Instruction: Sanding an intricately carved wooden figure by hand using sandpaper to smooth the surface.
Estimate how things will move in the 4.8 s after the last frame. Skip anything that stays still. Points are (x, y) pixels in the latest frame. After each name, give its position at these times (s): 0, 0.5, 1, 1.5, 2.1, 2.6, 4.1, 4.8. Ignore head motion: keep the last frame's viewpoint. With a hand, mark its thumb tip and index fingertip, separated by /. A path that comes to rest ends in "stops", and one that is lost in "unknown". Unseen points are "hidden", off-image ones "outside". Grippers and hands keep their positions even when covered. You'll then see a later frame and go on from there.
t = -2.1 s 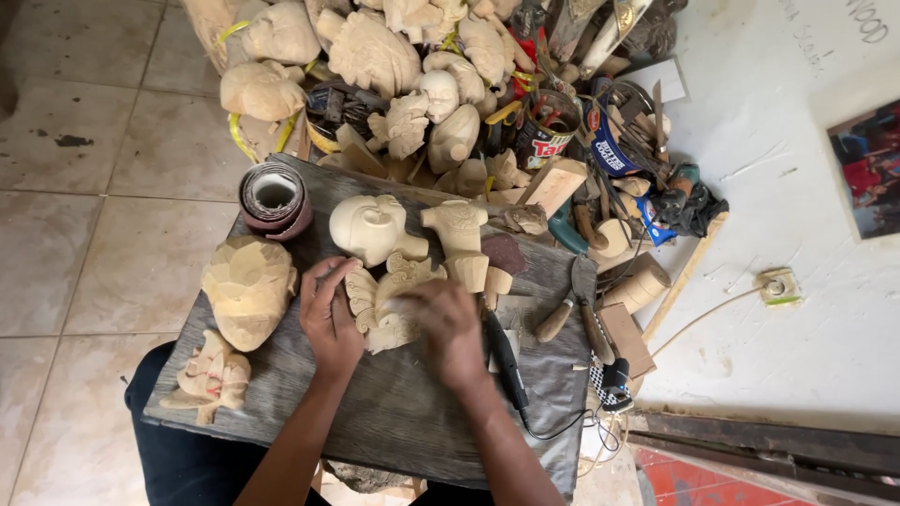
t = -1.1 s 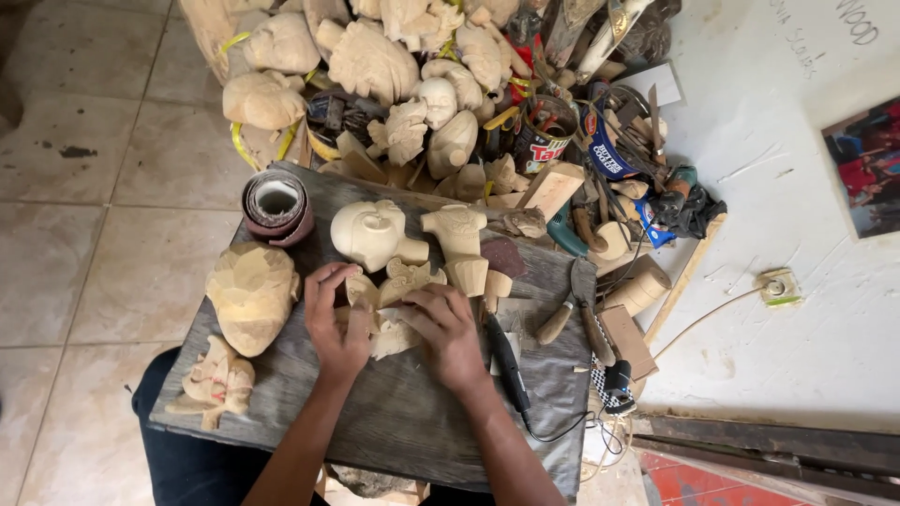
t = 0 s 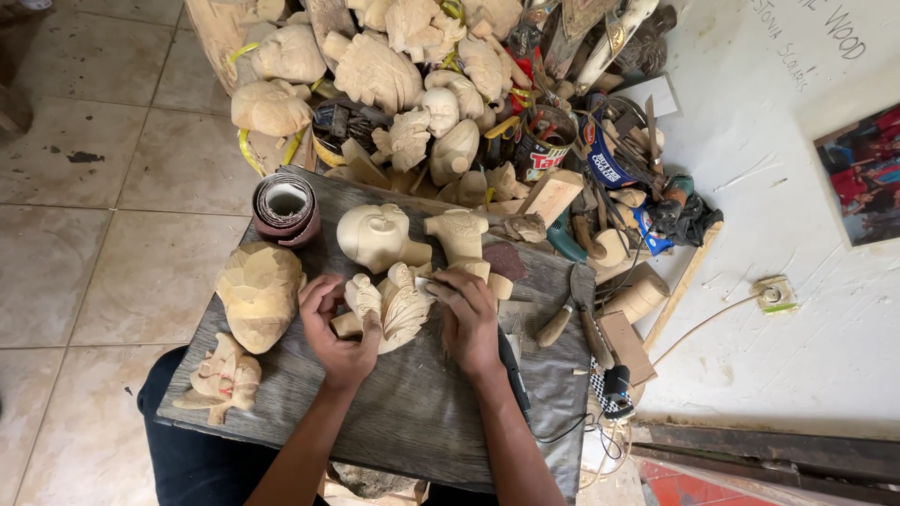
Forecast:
small folded sandpaper piece: (423, 284) (431, 283) (401, 313) (430, 295) (429, 297) (421, 304) (428, 288) (401, 307)
left hand: (374, 308)/(331, 283) (375, 308)/(344, 288) (371, 306)/(348, 282) stops
right hand: (440, 291)/(427, 286) (445, 294)/(428, 284) (411, 314)/(398, 319) (445, 292)/(425, 295) (445, 296)/(423, 297) (431, 304)/(412, 305) (443, 289)/(421, 289) (422, 305)/(396, 308)

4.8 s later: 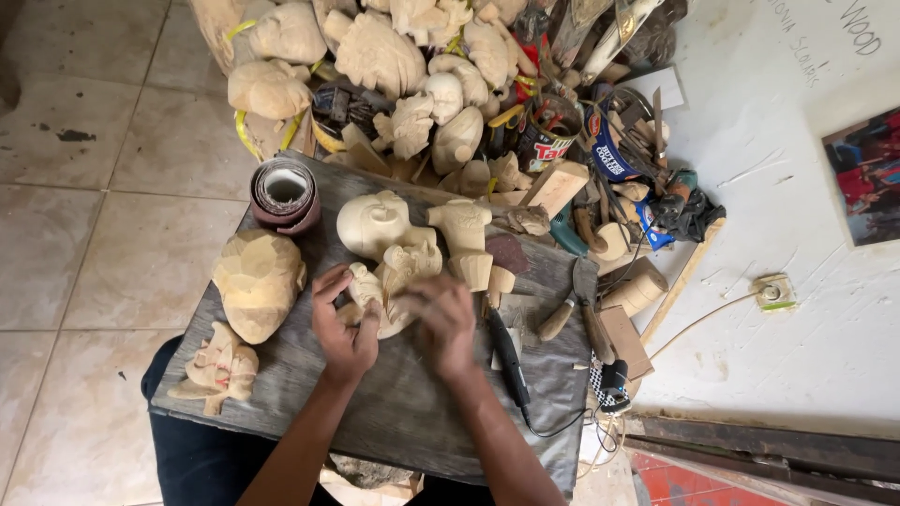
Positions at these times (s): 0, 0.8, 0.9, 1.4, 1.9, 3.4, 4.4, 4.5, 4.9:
small folded sandpaper piece: (402, 301) (407, 288) (417, 277) (392, 302) (412, 288) (397, 315) (406, 306) (433, 281) (440, 278)
right hand: (424, 299)/(397, 301) (418, 286)/(403, 290) (430, 277)/(414, 279) (397, 310)/(385, 311) (413, 289)/(405, 282) (409, 312)/(394, 313) (418, 303)/(406, 306) (444, 279)/(429, 279) (457, 280)/(439, 281)

